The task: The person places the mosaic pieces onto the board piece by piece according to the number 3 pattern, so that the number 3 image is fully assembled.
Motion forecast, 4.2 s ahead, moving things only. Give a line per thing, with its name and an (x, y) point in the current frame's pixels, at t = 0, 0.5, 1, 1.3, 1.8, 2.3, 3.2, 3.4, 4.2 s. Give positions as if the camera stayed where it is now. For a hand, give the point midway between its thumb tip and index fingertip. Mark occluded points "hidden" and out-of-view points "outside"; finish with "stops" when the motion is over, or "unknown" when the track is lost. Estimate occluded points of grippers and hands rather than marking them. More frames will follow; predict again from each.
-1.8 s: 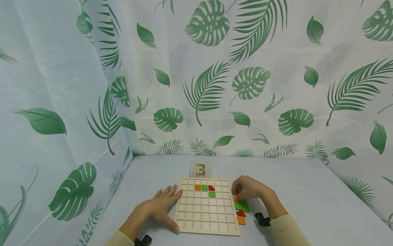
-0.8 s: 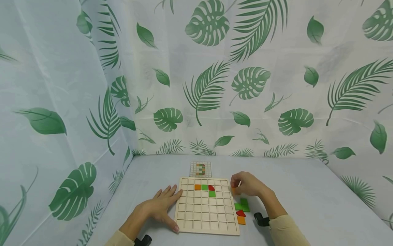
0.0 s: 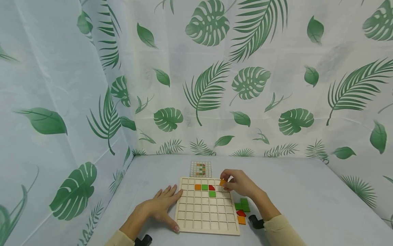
orange square tile: (223, 182) (219, 183) (216, 185) (215, 189) (213, 196) (213, 200) stops
right hand: (228, 182) (224, 183) (221, 185) (219, 188) (219, 194) (219, 198) (219, 201) (219, 201) (219, 196)

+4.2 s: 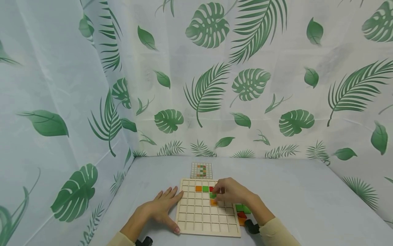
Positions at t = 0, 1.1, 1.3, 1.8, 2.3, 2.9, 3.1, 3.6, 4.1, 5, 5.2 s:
green square tile: (245, 203) (245, 203) (245, 203) (245, 203) (245, 203) (245, 203) (245, 202) (245, 201) (240, 198) (221, 191) (217, 189)
right hand: (220, 197) (232, 194) (235, 193) (241, 195) (244, 197) (247, 200) (249, 202) (250, 201) (246, 196) (227, 189) (222, 188)

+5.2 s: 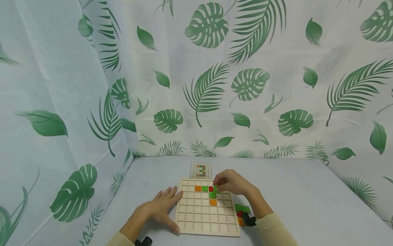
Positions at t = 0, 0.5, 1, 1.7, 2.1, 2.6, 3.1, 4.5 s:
green square tile: (217, 189) (209, 194) (207, 199) (205, 200) stops
right hand: (222, 188) (214, 192) (213, 195) (211, 198) (211, 200) (210, 201) (210, 201) (213, 195)

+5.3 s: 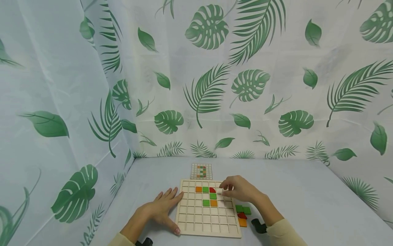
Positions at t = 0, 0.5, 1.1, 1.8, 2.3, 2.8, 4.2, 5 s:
green square tile: (239, 208) (239, 208) (239, 208) (239, 208) (238, 208) (237, 206) (226, 193) (215, 193)
right hand: (227, 191) (234, 192) (239, 197) (243, 207) (243, 208) (243, 204) (231, 189) (221, 191)

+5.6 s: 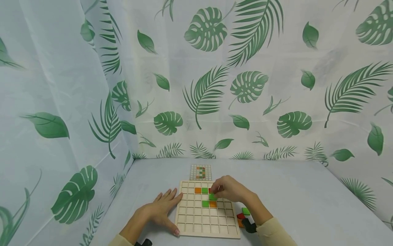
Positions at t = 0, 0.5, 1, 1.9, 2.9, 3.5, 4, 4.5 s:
green square tile: (213, 197) (213, 201) (213, 207) (213, 210) stops
right hand: (219, 195) (220, 200) (218, 205) (218, 208) (218, 210) (218, 211) (218, 212) (218, 209)

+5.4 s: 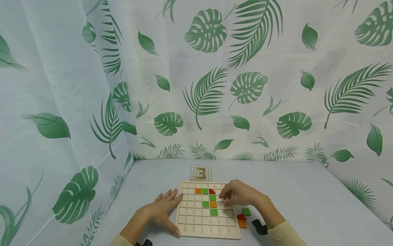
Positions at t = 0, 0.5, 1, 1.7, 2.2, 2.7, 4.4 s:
red quarter-circle tile: (241, 217) (241, 217) (241, 217) (241, 217) (241, 217) (241, 217) (230, 193)
right hand: (228, 202) (232, 202) (238, 204) (245, 212) (247, 216) (248, 216) (234, 191)

